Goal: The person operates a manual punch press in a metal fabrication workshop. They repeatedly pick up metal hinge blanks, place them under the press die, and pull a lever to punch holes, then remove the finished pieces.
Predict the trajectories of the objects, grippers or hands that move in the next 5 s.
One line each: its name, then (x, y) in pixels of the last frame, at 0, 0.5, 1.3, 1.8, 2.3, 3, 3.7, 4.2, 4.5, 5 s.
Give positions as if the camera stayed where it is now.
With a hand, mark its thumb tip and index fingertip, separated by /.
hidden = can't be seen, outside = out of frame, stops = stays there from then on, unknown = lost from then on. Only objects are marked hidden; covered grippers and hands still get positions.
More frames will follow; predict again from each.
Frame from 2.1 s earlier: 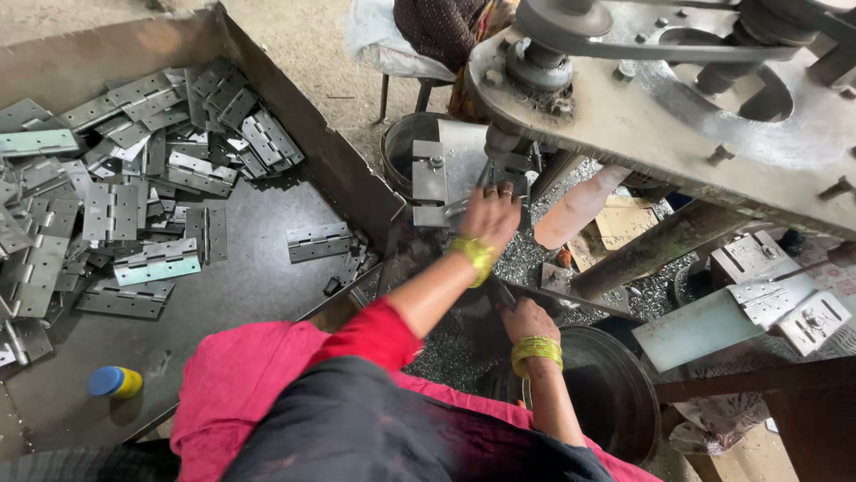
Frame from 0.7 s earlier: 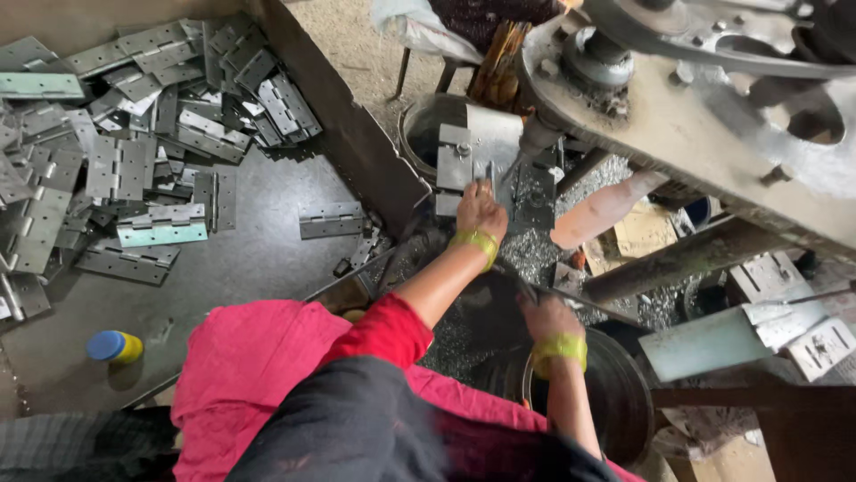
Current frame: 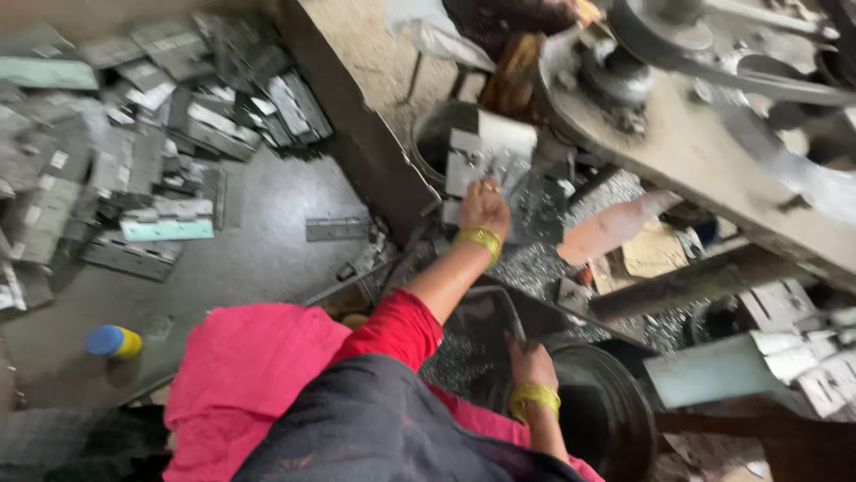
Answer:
dark metal press lever: (514, 321) (510, 320) (521, 321) (514, 314) (513, 316) (517, 302) (510, 322) stops
steel hinge: (337, 229) (337, 229) (332, 222) (311, 214) (495, 219) (491, 210) (490, 204) (491, 204) (490, 188) (492, 177)
left hand: (505, 198)/(500, 198) (502, 172)/(500, 166) (326, 236)/(299, 211) (326, 212)/(315, 204) (504, 247)/(503, 229) (483, 238)/(479, 236) (488, 237)/(484, 244) (501, 226)/(492, 226) (480, 176)/(493, 170) (467, 162)/(478, 160)
right hand: (506, 326)/(521, 344) (503, 329)/(517, 345) (517, 338)/(541, 337) (508, 330)/(529, 332) (511, 334)/(528, 326) (514, 316)/(531, 325) (502, 334)/(518, 351) (505, 325)/(521, 346) stops

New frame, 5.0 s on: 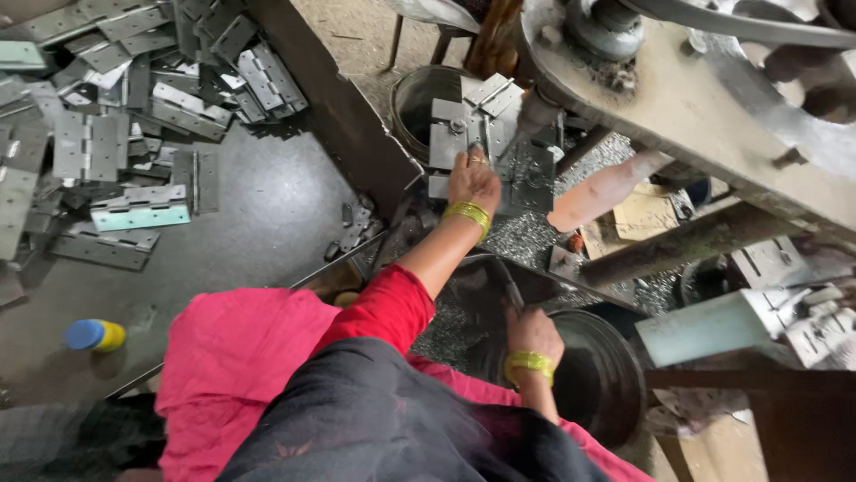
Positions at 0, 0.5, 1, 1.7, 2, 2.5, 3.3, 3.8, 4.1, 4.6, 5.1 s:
dark metal press lever: (512, 291) (508, 290) (510, 292) (514, 273) (512, 273) (502, 294) (502, 290) (500, 298) (516, 266) (514, 270) (520, 273)
steel hinge: (487, 138) (488, 142) (493, 134) (526, 157) (484, 188) (475, 165) (474, 156) (487, 140) (485, 134) (485, 127) (479, 129)
left hand: (459, 123)/(470, 120) (452, 112)/(454, 113) (485, 158)/(479, 160) (551, 168)/(552, 156) (481, 209)/(477, 201) (485, 192)/(480, 183) (492, 178)/(484, 175) (460, 129)/(465, 141) (463, 109)/(464, 110) (477, 147)/(472, 153) (471, 145)/(468, 147)
right hand: (503, 292)/(525, 316) (498, 294)/(519, 313) (502, 299)/(519, 319) (506, 278)/(525, 286) (506, 280)/(526, 288) (492, 299)/(506, 317) (496, 290)/(517, 310) (493, 295)/(510, 311) (509, 276)/(528, 293) (506, 284)/(525, 301) (514, 280)/(532, 277)

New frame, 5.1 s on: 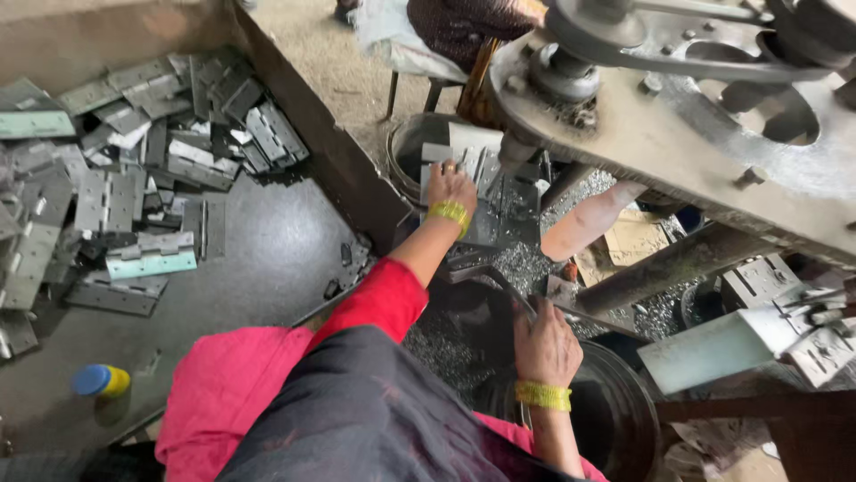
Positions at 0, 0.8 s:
left hand: (468, 183)/(465, 184) (429, 361)/(447, 340)

